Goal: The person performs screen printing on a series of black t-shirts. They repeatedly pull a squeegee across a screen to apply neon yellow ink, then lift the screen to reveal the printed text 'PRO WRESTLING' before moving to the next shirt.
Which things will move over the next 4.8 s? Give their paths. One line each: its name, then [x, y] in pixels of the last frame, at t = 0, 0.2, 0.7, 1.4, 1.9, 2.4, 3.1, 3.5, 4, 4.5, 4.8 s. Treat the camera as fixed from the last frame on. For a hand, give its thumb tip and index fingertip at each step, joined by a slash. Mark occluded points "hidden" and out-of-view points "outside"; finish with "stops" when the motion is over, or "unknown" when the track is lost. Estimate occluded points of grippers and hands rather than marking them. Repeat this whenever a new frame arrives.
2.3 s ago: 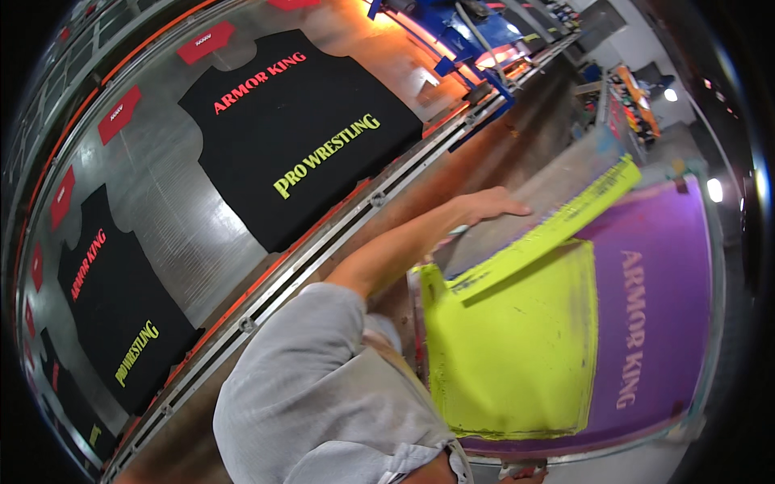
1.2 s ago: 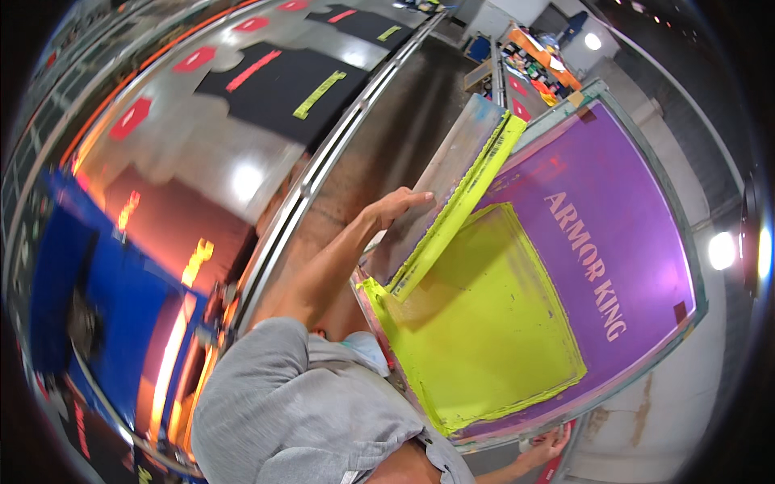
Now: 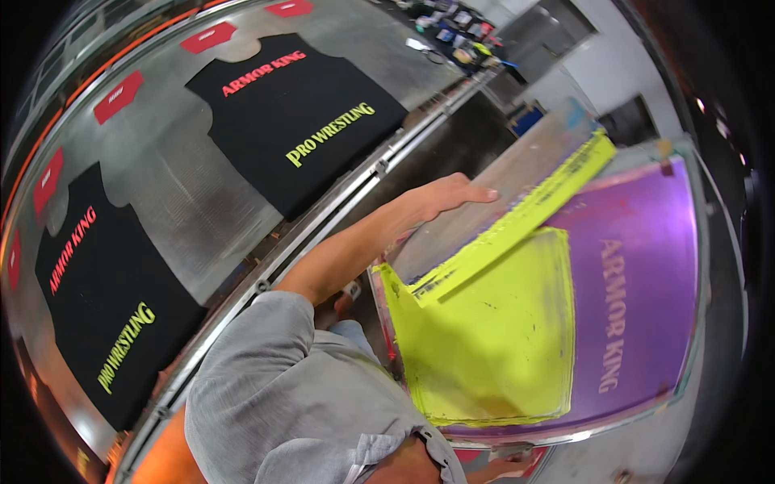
purple printing screen with metal frame: [551, 305] [550, 186] [383, 74] [322, 102] [315, 102] [304, 114] [325, 84] stops
long squeegee with neon yellow ink: [503, 203] [487, 93] [289, 72] [241, 136] [284, 90] [360, 125] [337, 86] [302, 59] [381, 104] [371, 85] [306, 57]
left hand: [487, 193]/[478, 205] [477, 96]/[472, 109] [282, 63]/[284, 74] [223, 126]/[226, 134] [292, 83]/[278, 93] [350, 128]/[345, 133] [333, 84]/[330, 86] [261, 77]/[259, 76] [341, 132]/[338, 124] [325, 110]/[322, 108] [265, 74]/[262, 76]
right hand: [541, 447]/[547, 444] [585, 320]/[589, 318] [492, 64]/[486, 67] [385, 41]/[385, 47] [375, 40]/[373, 47] [364, 47]/[365, 52] [376, 64]/[368, 63] [338, 48]/[335, 46] [410, 85]/[406, 84] [406, 68]/[401, 71] [344, 44]/[336, 45]

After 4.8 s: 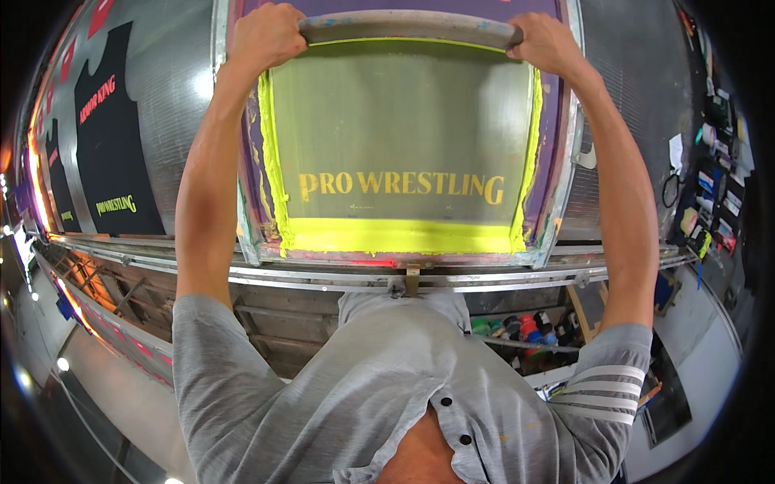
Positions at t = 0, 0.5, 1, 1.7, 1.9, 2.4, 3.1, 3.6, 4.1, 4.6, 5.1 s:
purple printing screen with metal frame: [397, 94] [397, 94] [397, 94] [404, 78] [407, 84] [402, 73] [345, 46] [178, 102] [182, 111] [194, 110] [149, 120]
long squeegee with neon yellow ink: [406, 28] [403, 215] [416, 240] [402, 94] [407, 17] [399, 232] [307, 222] [159, 210] [155, 216] [159, 219] [137, 151]
left hand: [294, 39]/[300, 31] [300, 217]/[315, 200] [374, 241]/[385, 229] [339, 94]/[350, 82] [362, 14]/[380, 8] [369, 237]/[383, 217] [299, 219]/[296, 217] [150, 210]/[151, 208] [155, 219]/[149, 215] [157, 221]/[154, 215] [127, 156]/[134, 147]
right hand: [515, 47]/[506, 33] [496, 225]/[489, 215] [506, 226]/[516, 189] [581, 104]/[581, 97] [588, 104]/[587, 99] [597, 88]/[593, 90] [597, 47]/[589, 65] [227, 40]/[234, 47] [230, 49]/[238, 56] [249, 51]/[262, 53] [170, 141]/[172, 126]

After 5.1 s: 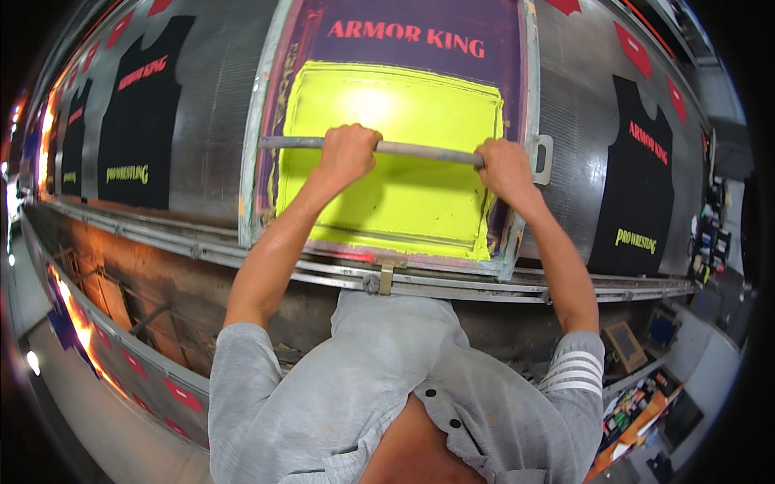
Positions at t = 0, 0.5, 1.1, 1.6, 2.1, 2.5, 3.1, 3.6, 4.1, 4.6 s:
purple printing screen with metal frame: [394, 119] [394, 119] [394, 119] [394, 119] [394, 119] [394, 119] [395, 110] [397, 119] [401, 101] [385, 104]
long squeegee with neon yellow ink: [387, 149] [403, 92] [380, 256] [401, 75] [385, 206] [385, 223] [376, 196] [401, 70] [375, 234] [346, 239]
left hand: [363, 147]/[376, 140] [312, 93]/[322, 83] [296, 246]/[312, 230] [311, 74]/[317, 66] [291, 204]/[308, 188] [356, 222]/[359, 217] [355, 193]/[359, 188] [378, 66]/[385, 64] [354, 244]/[365, 224] [325, 243]/[328, 236]
right hand: [475, 165]/[480, 152] [491, 113]/[489, 103] [463, 265]/[456, 248] [488, 95]/[488, 87] [478, 222]/[466, 205] [472, 224]/[478, 199] [534, 135]/[549, 128] [545, 135]/[549, 129] [550, 109]/[553, 111] [556, 125]/[559, 125]

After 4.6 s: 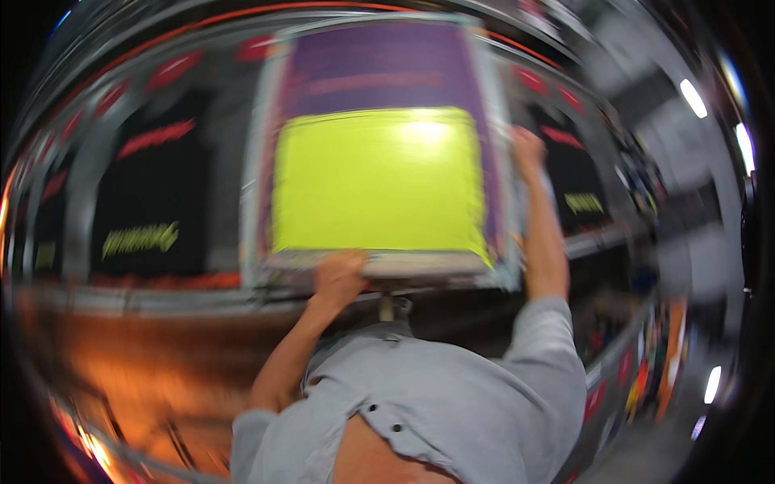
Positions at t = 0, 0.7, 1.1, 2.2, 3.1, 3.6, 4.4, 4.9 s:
purple printing screen with metal frame: [378, 151] [225, 175] [211, 182] [192, 173] stops
long squeegee with neon yellow ink: [378, 263] [202, 252] [181, 256] [182, 155] [162, 266] [184, 144] [168, 255] [186, 242]
left hand: [357, 273]/[360, 264] [186, 253]/[189, 251] [167, 259]/[172, 255] [155, 162]/[160, 161] [127, 269]/[131, 254] [143, 152]/[150, 148] [129, 262]/[135, 250] [167, 242]/[172, 240]
right hand: [511, 133]/[511, 135] [329, 132]/[336, 134] [315, 135]/[319, 140] [236, 147]/[239, 146] [214, 267]/[208, 254] [238, 134]/[239, 131] [211, 259]/[211, 247] [287, 157]/[309, 150]

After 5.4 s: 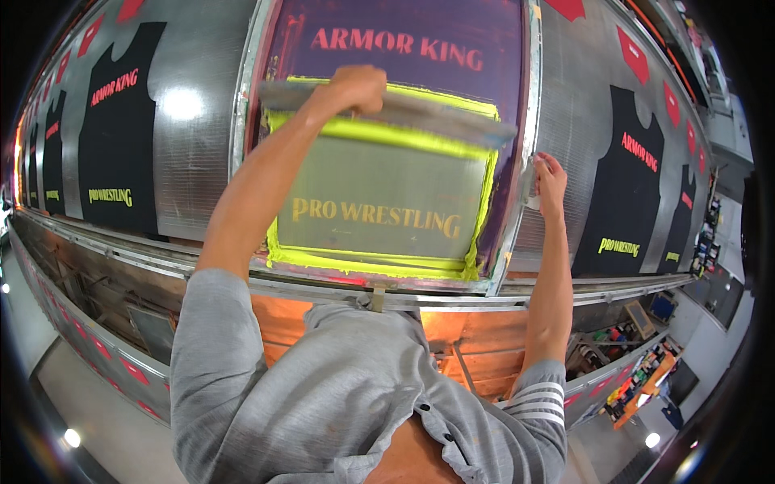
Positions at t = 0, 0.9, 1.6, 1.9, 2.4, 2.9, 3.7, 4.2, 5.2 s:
purple printing screen with metal frame: [387, 133] [383, 126] [182, 120] [147, 136] [152, 136] [125, 142] stops
long squeegee with neon yellow ink: [387, 111] [369, 277] [176, 230] [120, 221] [122, 222] [113, 187] [114, 187] [113, 239] [116, 211]
left hand: [360, 105]/[361, 104] [356, 281]/[360, 263] [173, 235]/[172, 230] [115, 223]/[115, 218] [121, 226]/[120, 222] [107, 193]/[110, 190] [93, 191]/[98, 183] [94, 233]/[96, 225] [96, 211]/[100, 204]
right hand: [536, 158]/[537, 154] [570, 132]/[572, 136] [290, 66]/[302, 65] [192, 95]/[200, 98] [189, 103]/[204, 103] [139, 181]/[143, 172] [141, 188]/[139, 182] [140, 250]/[136, 235] [144, 216]/[142, 206]

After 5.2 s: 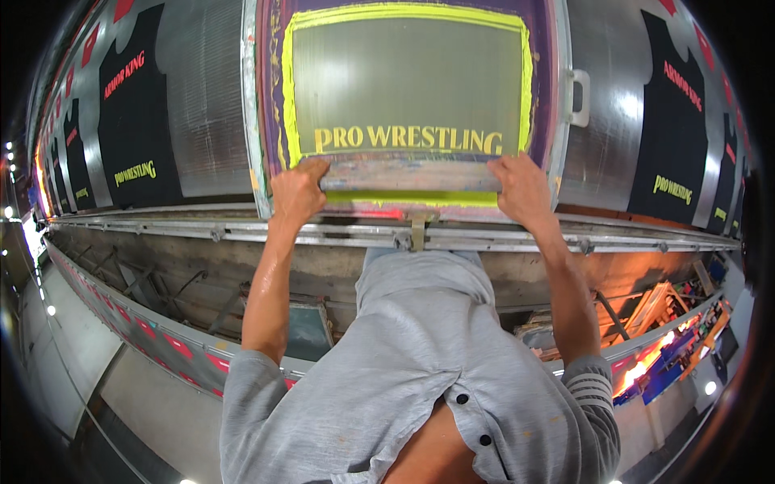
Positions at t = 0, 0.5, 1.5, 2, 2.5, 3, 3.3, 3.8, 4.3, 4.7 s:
purple printing screen with metal frame: [408, 63] [408, 63] [418, 66] [415, 56] [413, 35] [229, 57] [193, 84] [208, 86] [162, 100] [162, 100]
long squeegee with neon yellow ink: [408, 173] [410, 184] [408, 16] [404, 213] [362, 194] [209, 169] [174, 177] [173, 178] [161, 161] [156, 76]
left hand: [314, 178]/[326, 164] [386, 190]/[393, 179] [386, 18]/[396, 14] [395, 215]/[399, 201] [361, 197]/[362, 191] [207, 176]/[207, 170] [170, 186]/[168, 177] [171, 182]/[171, 181] [157, 167]/[159, 166] [131, 100]/[135, 93]
right hand: [507, 183]/[496, 166] [522, 167]/[528, 138] [586, 78]/[589, 73] [588, 50]/[588, 53] [621, 48]/[607, 54] outside [229, 30]/[238, 34] [248, 31]/[266, 29] [187, 137]/[195, 119] [196, 57]/[197, 50]

